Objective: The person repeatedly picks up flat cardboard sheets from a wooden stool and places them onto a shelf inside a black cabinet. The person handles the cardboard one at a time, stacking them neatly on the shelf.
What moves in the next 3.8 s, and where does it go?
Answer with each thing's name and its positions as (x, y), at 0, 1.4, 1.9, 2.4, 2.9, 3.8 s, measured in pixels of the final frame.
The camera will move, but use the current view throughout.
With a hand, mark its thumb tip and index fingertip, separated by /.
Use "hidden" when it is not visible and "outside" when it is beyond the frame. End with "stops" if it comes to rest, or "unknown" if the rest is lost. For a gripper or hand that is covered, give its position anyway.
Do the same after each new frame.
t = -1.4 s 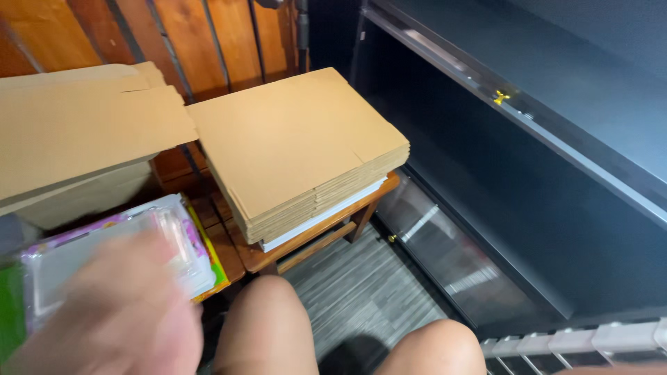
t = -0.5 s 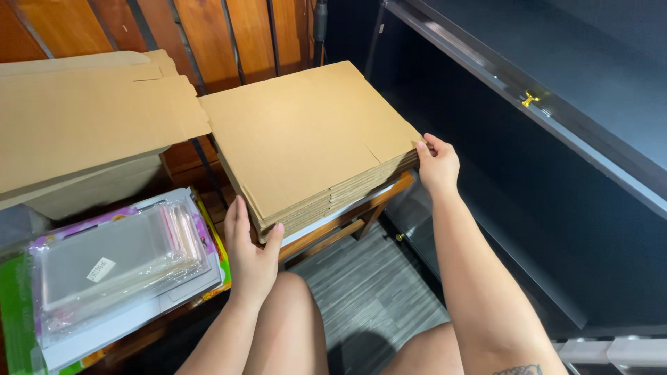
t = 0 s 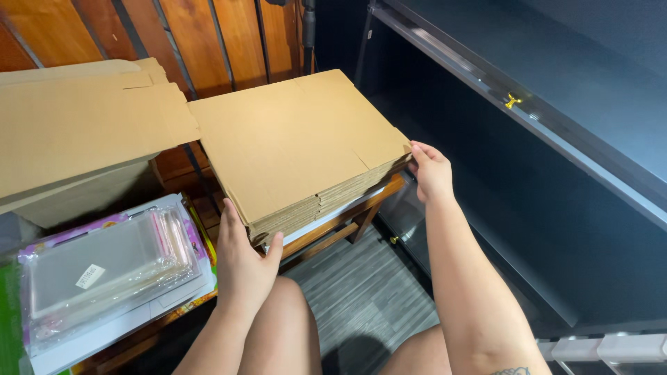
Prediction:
flat brown cardboard sheet: (299, 140) (351, 179) (347, 181) (350, 170) (610, 109) outside
left hand: (278, 237)/(225, 199) (253, 242)/(248, 221) (257, 242)/(238, 218) (215, 267)/(194, 227) (442, 101)/(431, 83) (538, 91)/(518, 72)
right hand: (412, 145)/(411, 141) (464, 236)/(461, 224) (457, 240)/(453, 223) (510, 261)/(504, 234) outside outside

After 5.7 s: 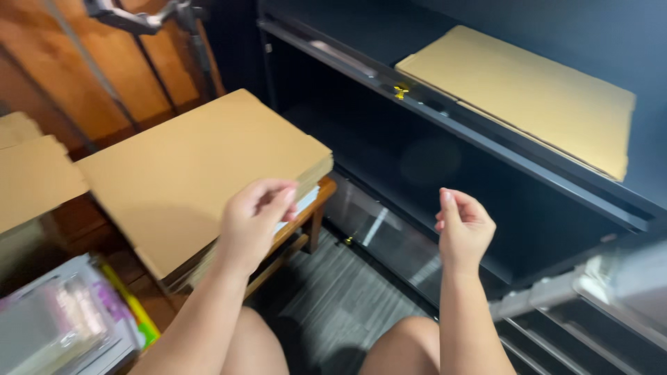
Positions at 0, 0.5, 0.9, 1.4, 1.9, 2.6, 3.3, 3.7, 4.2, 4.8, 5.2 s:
flat brown cardboard sheet: (203, 172) (203, 172) (203, 172) (202, 173) (206, 181) (233, 206) (251, 217) (252, 215) (257, 214) (358, 135) (478, 78)
left hand: (291, 192)/(294, 186) (134, 283)/(108, 268) (154, 283)/(130, 263) (154, 281)/(137, 260) (157, 288)/(146, 267) (172, 310)/(160, 299) (176, 328)/(144, 274) (172, 318)/(145, 276) (164, 313)/(132, 269) (203, 217)/(180, 172) (328, 97)/(313, 76)
right hand: (445, 192)/(446, 189) (338, 171)/(339, 159) (328, 164)/(332, 148) (328, 164)/(328, 151) (332, 168)/(333, 156) (370, 191)/(371, 194) (385, 237)/(384, 218) (384, 238)/(382, 222) (399, 239)/(395, 220) (528, 224)/(536, 205) (582, 187)/(622, 172)

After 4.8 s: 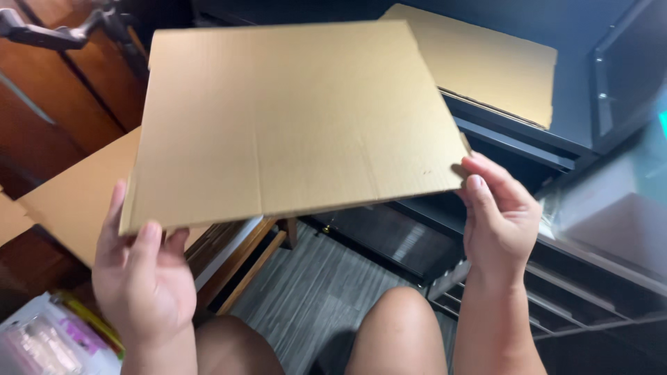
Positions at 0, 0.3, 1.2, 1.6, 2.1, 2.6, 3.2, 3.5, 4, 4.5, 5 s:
flat brown cardboard sheet: (292, 120) (395, 50) (453, 52) (455, 53) (456, 55) (457, 55) (455, 55) (441, 51) (429, 50) (431, 49) (417, 52)
left hand: (151, 227)/(119, 186) (263, 88)/(245, 69) (350, 43)/(349, 29) (353, 49)/(349, 37) (356, 61)/(351, 50) (356, 63)/(355, 54) (356, 62)/(357, 54) (343, 59)/(342, 50) (328, 60)/(328, 49) (331, 55)/(332, 45) (326, 61)/(310, 33)
right hand: (465, 178)/(469, 160) (506, 138)/(536, 119) (521, 113)/(543, 106) (519, 115)/(540, 107) (525, 122)/(552, 116) (526, 123)/(548, 117) (525, 122)/(545, 118) (509, 117)/(526, 111) (495, 112)/(512, 105) (496, 114)/(510, 107) (503, 120)/(531, 100)

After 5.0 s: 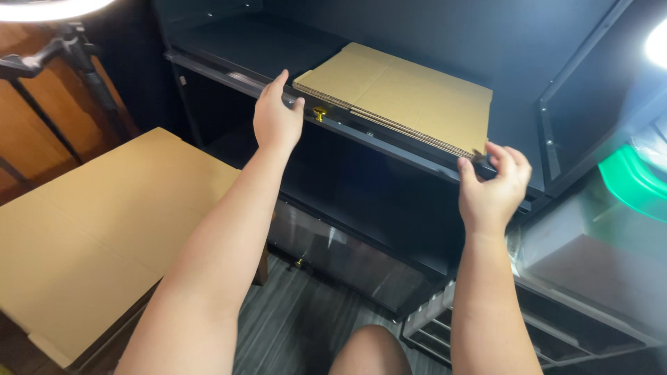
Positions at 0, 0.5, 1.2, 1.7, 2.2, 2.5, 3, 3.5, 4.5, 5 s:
flat brown cardboard sheet: (117, 231) (117, 231) (117, 231) (125, 225) (141, 230) (150, 238) (159, 241) (162, 242) (162, 247) (255, 151)
left hand: (300, 100)/(285, 73) (164, 275)/(167, 267) (103, 353)/(18, 347) (104, 356)/(19, 340) (64, 370)/(32, 345) outside/(9, 352) outside/(4, 345) (62, 374)/(7, 345) outside (108, 274)/(55, 230)
right hand: (466, 162)/(489, 145) (328, 178)/(328, 175) (250, 199)/(250, 179) (250, 202)/(248, 181) (272, 208)/(271, 197) (281, 229)/(285, 215) (294, 254)/(294, 234) (290, 262)/(294, 236) (299, 266)/(308, 236) (413, 223)/(438, 193)

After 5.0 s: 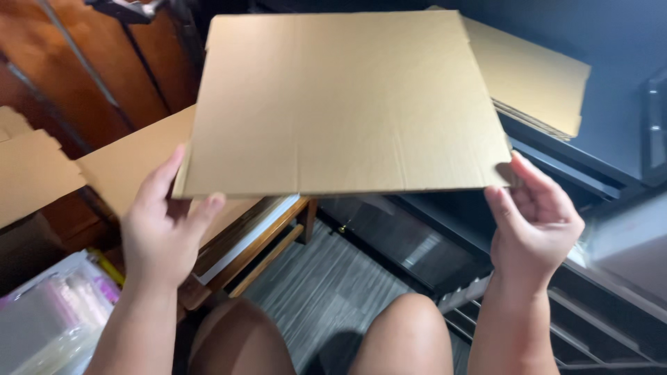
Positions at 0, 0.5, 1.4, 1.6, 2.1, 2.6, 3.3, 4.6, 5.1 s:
flat brown cardboard sheet: (342, 102) (504, 33) (518, 41) (513, 53) (514, 52) (515, 52) (515, 50) (427, 66) (427, 66)
left hand: (216, 195)/(177, 153) (375, 60)/(364, 27) (399, 47)/(395, 23) (399, 49)/(395, 33) (398, 53)/(393, 37) (394, 51)/(391, 40) (390, 54)/(386, 43) (171, 239)/(156, 222) (183, 279)/(144, 252)
right hand: (490, 187)/(523, 159) (587, 126)/(620, 116) (561, 120)/(579, 117) (559, 121)/(575, 120) (557, 124)/(570, 125) (555, 124)/(565, 124) (556, 127)/(571, 122) (398, 148)/(401, 143) (318, 162)/(325, 136)

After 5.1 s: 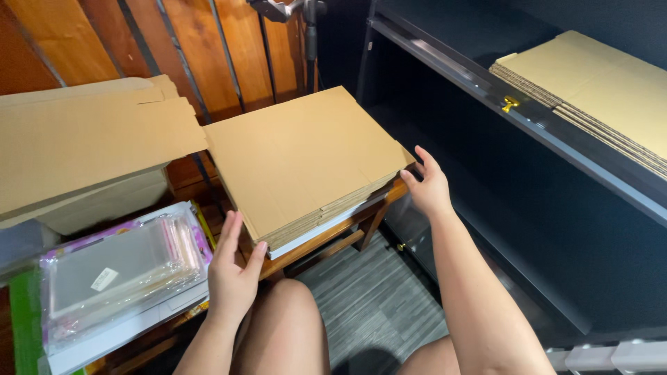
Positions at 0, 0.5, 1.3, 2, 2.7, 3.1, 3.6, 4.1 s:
flat brown cardboard sheet: (306, 158) (306, 158) (305, 158) (324, 168) (327, 194) (324, 193) (324, 193) (325, 198)
left hand: (263, 247)/(239, 214) (265, 243)/(251, 220) (283, 250)/(261, 214) (261, 250)/(256, 234) (237, 260)/(225, 233) (247, 259)/(221, 230) stops
right hand: (404, 172)/(417, 148) (402, 174)/(408, 154) (402, 174)/(410, 153) (443, 172)/(446, 167) (442, 236)/(440, 224) (438, 240)/(437, 228) (436, 242)/(434, 229) (442, 249)/(440, 235)

